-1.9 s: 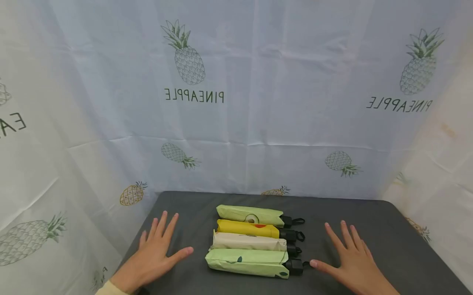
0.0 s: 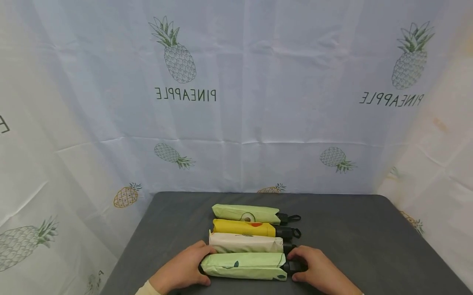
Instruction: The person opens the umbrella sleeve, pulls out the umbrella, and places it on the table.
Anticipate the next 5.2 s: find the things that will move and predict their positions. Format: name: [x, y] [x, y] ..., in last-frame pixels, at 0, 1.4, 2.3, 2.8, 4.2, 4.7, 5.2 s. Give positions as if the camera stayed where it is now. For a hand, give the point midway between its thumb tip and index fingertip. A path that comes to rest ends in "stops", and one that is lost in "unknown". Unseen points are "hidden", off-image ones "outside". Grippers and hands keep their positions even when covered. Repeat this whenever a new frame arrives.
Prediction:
light green umbrella sleeve with dark spots: [245, 265] [245, 224] [245, 223] [246, 224] [252, 225] [253, 227] [253, 229]
black and green folded umbrella: [290, 266] [295, 225] [294, 224] [295, 223] [302, 226] [304, 229] [307, 231]
left hand: [214, 275] [217, 224] [218, 223] [218, 222] [223, 225] [222, 227] [223, 230]
right hand: [290, 274] [293, 227] [293, 224] [292, 222] [308, 220] [316, 222] [323, 225]

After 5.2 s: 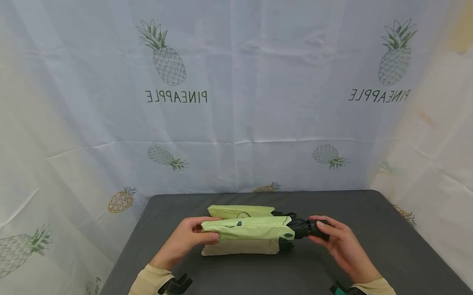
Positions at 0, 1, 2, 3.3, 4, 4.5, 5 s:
light green umbrella sleeve with dark spots: [248, 228] [248, 229] [247, 230] [242, 253] [243, 266] [244, 277] [244, 277]
black and green folded umbrella: [302, 228] [308, 230] [313, 231] [344, 220] [337, 212] [335, 219] [336, 219]
left hand: [218, 231] [217, 231] [216, 231] [211, 251] [221, 271] [208, 245] [207, 245]
right hand: [316, 221] [331, 223] [346, 224] [393, 223] [372, 212] [368, 229] unknown

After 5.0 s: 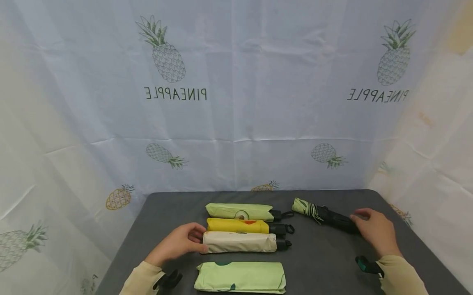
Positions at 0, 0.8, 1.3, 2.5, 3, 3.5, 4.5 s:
cream umbrella sleeve with leaf print: [239, 242] [240, 245] [240, 248] [241, 229] stops
black folded umbrella with pale green striped tip: [283, 244] [281, 243] [282, 246] [287, 228] stops
left hand: [205, 243] [207, 252] [208, 256] [214, 232] stops

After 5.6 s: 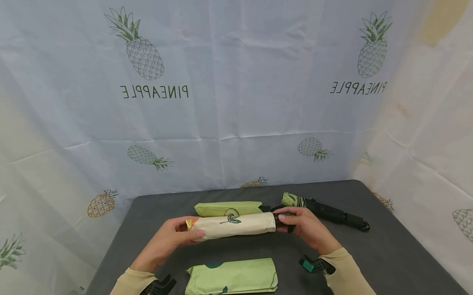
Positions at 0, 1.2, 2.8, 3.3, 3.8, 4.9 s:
cream umbrella sleeve with leaf print: [232, 225] [229, 222] [231, 234] [229, 250] stops
black folded umbrella with pale green striped tip: [281, 220] [291, 215] hidden hidden [338, 224] [338, 226]
left hand: [201, 229] [198, 228] [201, 235] [203, 249] [206, 252] [193, 234]
right hand: [276, 218] [301, 208] unknown

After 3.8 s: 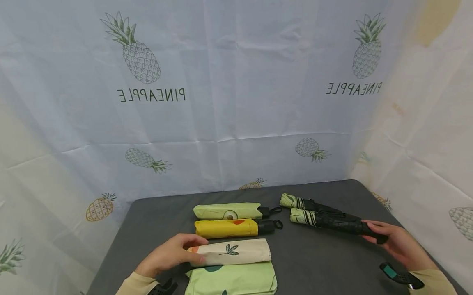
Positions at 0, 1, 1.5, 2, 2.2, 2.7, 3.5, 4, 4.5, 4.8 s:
yellow umbrella sleeve: [226, 229] [226, 229] [226, 229] [222, 232] [224, 231] [220, 224] [214, 220] stops
black and yellow folded umbrella: [266, 227] [266, 227] [266, 227] [265, 228] [265, 227] [264, 221] [266, 213] stops
left hand: [205, 254] [191, 237] [194, 231] [199, 236] [200, 237] [197, 228] [200, 217] stops

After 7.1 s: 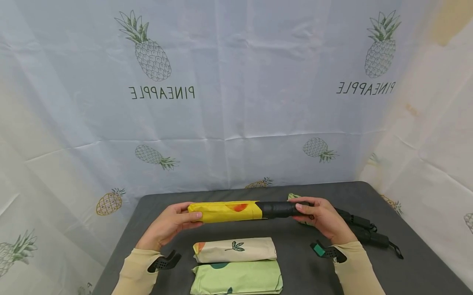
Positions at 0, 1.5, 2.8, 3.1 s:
yellow umbrella sleeve: [225, 211] [225, 214] [226, 230] [226, 230]
black and yellow folded umbrella: [282, 210] [298, 215] [339, 241] [339, 242]
left hand: [201, 213] [200, 213] [208, 226] [210, 226]
right hand: [294, 205] [326, 212] [372, 244] [372, 249]

